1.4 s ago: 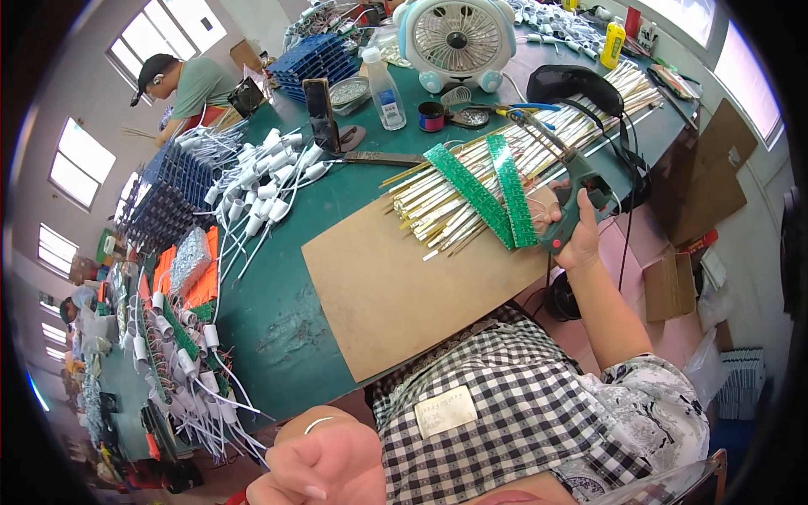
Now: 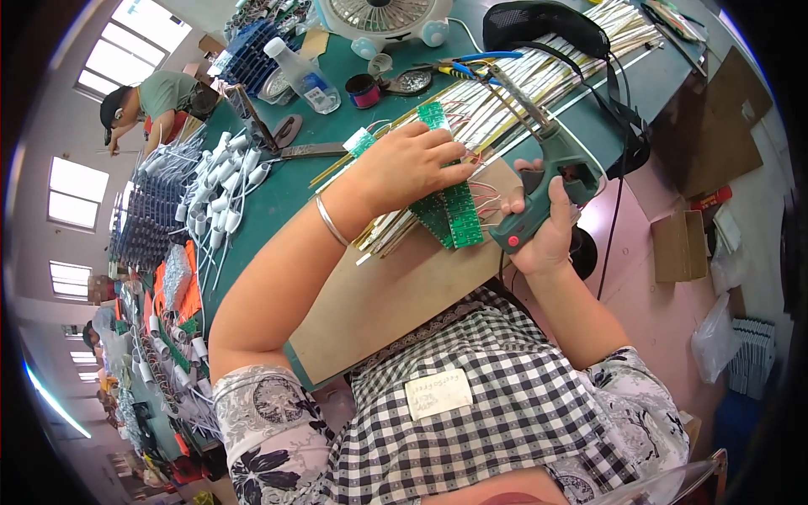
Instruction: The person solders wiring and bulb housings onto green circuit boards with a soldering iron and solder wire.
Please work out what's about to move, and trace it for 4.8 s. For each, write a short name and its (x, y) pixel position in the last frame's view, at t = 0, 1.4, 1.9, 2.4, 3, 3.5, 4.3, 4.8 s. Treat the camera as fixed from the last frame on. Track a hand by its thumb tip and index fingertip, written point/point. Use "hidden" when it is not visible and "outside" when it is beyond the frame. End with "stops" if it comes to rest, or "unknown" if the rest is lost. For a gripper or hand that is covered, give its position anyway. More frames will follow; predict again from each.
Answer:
green soldering gun: (559, 164) (588, 155) (595, 160) (608, 180) (592, 160) (591, 159) (591, 167) (530, 194)
green circuit board strip with red wires: (452, 179) (351, 283) stops
pile of white wired bulb housings: (225, 181) (225, 181) (225, 181) (249, 180) (258, 230) (249, 232) stops
white bulb housing with cable: hidden hidden hidden hidden (257, 298) (240, 310) stops
left hand: (439, 174)/(465, 165) (191, 450)/(184, 488) (176, 407)/(168, 419) (214, 158)/(211, 154) (227, 219)/(231, 218) (180, 259)/(174, 254) (238, 282)/(237, 260) (264, 302)/(245, 281)
right hand: (562, 177)/(538, 162) (587, 166)/(567, 151) (594, 171)/(574, 155) (605, 185)/(590, 168) (591, 171)/(573, 155) (589, 173)/(570, 155) (583, 177)/(562, 159) (534, 231)/(487, 224)

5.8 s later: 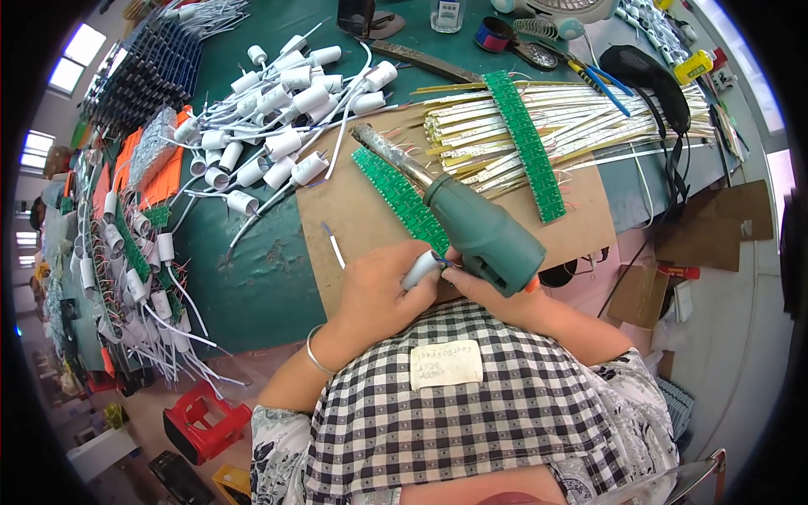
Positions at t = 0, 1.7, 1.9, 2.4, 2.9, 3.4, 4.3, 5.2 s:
green soldering gun: (477, 227) (558, 175) (611, 164) (518, 191) (501, 212) (500, 214) (505, 203) (516, 135)
white bulb housing with cable: (422, 269) (324, 219) (339, 203) (341, 175) (345, 175) (348, 173) (348, 173) (338, 178)
left hand: (431, 274)/(429, 255) (341, 220)/(336, 211) (350, 202)/(345, 192) (347, 175)/(343, 169) (347, 177)/(345, 170) (349, 176)/(346, 168) stops
right hand: (445, 274)/(452, 240) (521, 227)/(520, 197) (589, 199)/(579, 155) (501, 235)/(489, 208) (487, 248)/(472, 218) (486, 253)/(471, 214) (492, 236)/(479, 214) (493, 185)/(482, 161)

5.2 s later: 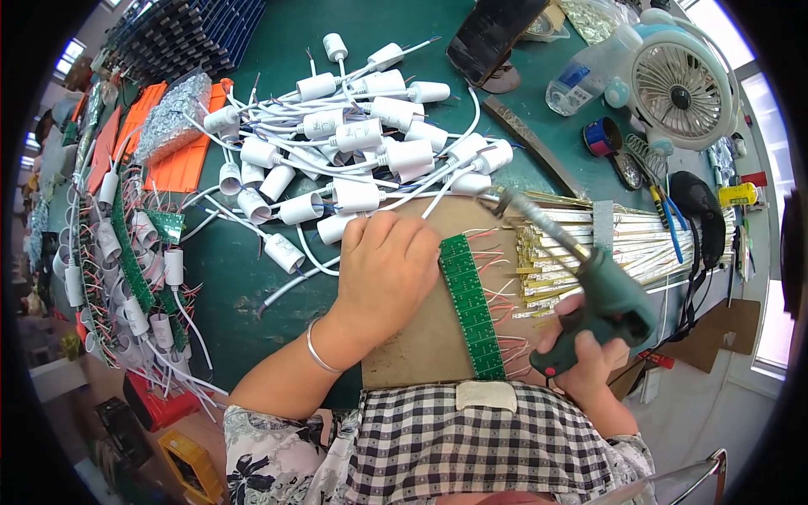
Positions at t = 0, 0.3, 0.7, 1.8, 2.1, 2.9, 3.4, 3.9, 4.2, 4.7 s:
green soldering gun: (609, 293) (592, 272) (602, 270) (554, 243) (551, 244) (546, 247) (545, 246) (593, 284) (559, 325) (544, 326)
left hand: (425, 259)/(429, 245) (416, 262)/(419, 242) (408, 264)/(407, 248) (423, 254)/(420, 247) (419, 251)/(418, 244) stops
right hand: (575, 337)/(566, 296) (577, 320)/(554, 278) (584, 314)/(562, 269) (533, 285)/(514, 247) (525, 290)/(507, 253) (527, 289)/(501, 253) (516, 296)/(502, 250) (543, 325)/(542, 273) (528, 354)/(530, 326) (519, 357)/(524, 322)

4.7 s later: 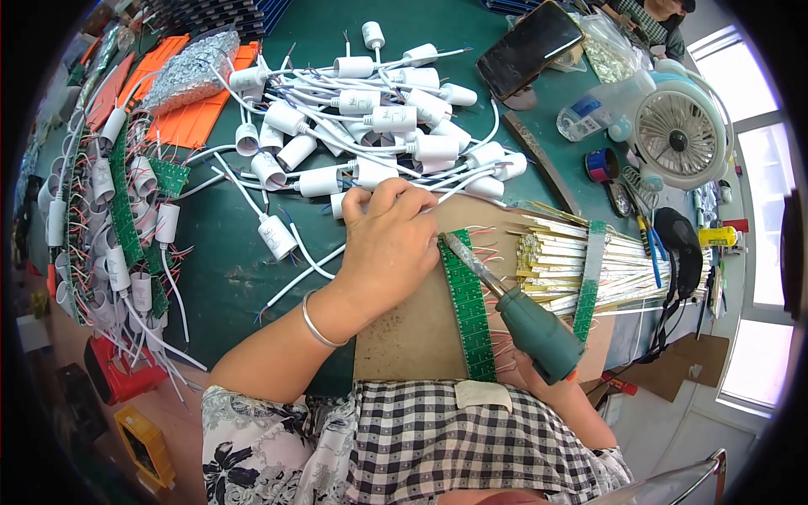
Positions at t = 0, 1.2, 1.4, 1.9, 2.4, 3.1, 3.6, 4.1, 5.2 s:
green soldering gun: (535, 328) (577, 334) (580, 340) (584, 337) (551, 312) (531, 303) (525, 295) (553, 277) (567, 355)
white bulb housing with cable: (276, 237) (276, 237) (276, 237) (273, 232) (460, 334) (462, 346) (432, 328) (403, 309) (431, 259)
left hand: (423, 240)/(426, 238) (430, 231)/(427, 228) (424, 238)/(425, 230) (262, 237)/(282, 206) (465, 345)/(473, 317) (481, 353)/(481, 337) (472, 343)/(477, 331) (409, 307)/(412, 297) (433, 259)/(429, 258)
right hand: (509, 357)/(517, 323) (540, 358)/(553, 322) (544, 361)/(557, 325) (552, 363)/(562, 322) (507, 347)/(507, 323) (490, 342)/(491, 326) (482, 333)/(485, 317) (495, 314)/(495, 298) (534, 371)/(530, 348)

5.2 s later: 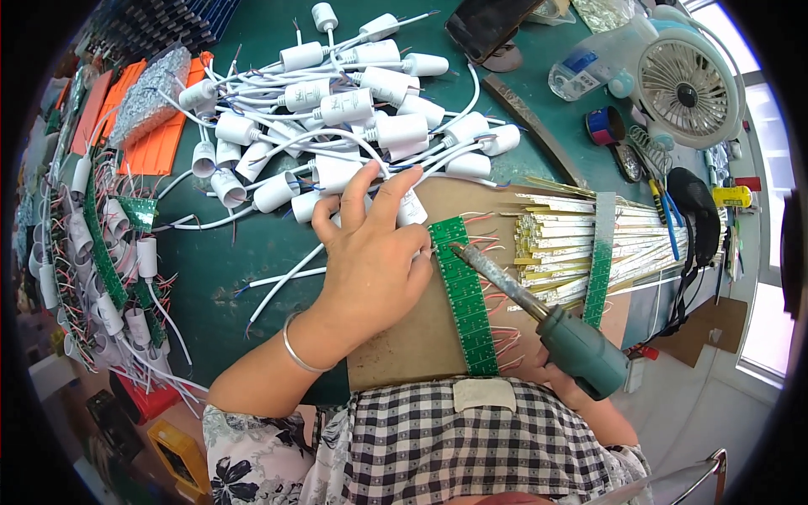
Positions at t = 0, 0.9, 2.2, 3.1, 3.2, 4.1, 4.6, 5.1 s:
green soldering gun: (577, 346) (561, 345) (557, 340) (578, 340) (583, 340) (591, 314) (585, 321) (578, 339)
white bulb housing with cable: (414, 256) (418, 256) (420, 253) (413, 245) (415, 243) (392, 239) stops
white bulb housing with cable: hidden hidden hidden hidden hidden (310, 95) (399, 320) (403, 298)
left hand: (417, 256)/(412, 254) (415, 259)/(417, 257) (420, 254)/(418, 254) (422, 246)/(415, 245) (422, 244)/(415, 242) (308, 107)/(318, 81) (408, 309)/(409, 300) (420, 287)/(428, 276)
right hand: (542, 363)/(536, 340) (526, 365)/(528, 333) (525, 360)/(522, 336) (537, 358)/(539, 333) (542, 360)/(546, 327) (557, 342)/(569, 307) (553, 350)/(559, 307) (545, 366)/(551, 325)

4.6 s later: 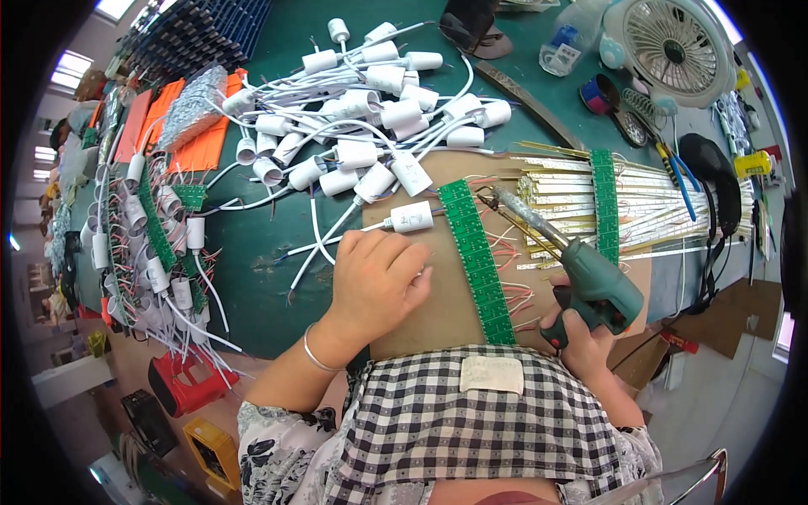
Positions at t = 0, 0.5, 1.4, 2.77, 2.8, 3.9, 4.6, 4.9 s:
green soldering gun: (597, 283) (595, 305) (574, 312) (571, 319) (571, 319) (569, 317) (596, 297) (597, 295)
white bulb housing with cable: (414, 276) (418, 260) (426, 233) (429, 229) (429, 229) (431, 231) (435, 224) (428, 217)
left hand: (423, 269)/(422, 257) (436, 251)/(441, 238) (436, 240)/(437, 239) (436, 240)/(440, 235) (435, 240)/(440, 235) (437, 242)/(444, 236) (444, 241)/(444, 236) (445, 238)/(442, 229)
right hand: (566, 311)/(572, 271) (562, 333)/(567, 291) (549, 335)/(546, 307) (542, 349)/(550, 311) (542, 349)/(550, 310) (542, 348)/(550, 310) (566, 327)/(566, 289) (565, 326)/(567, 289)

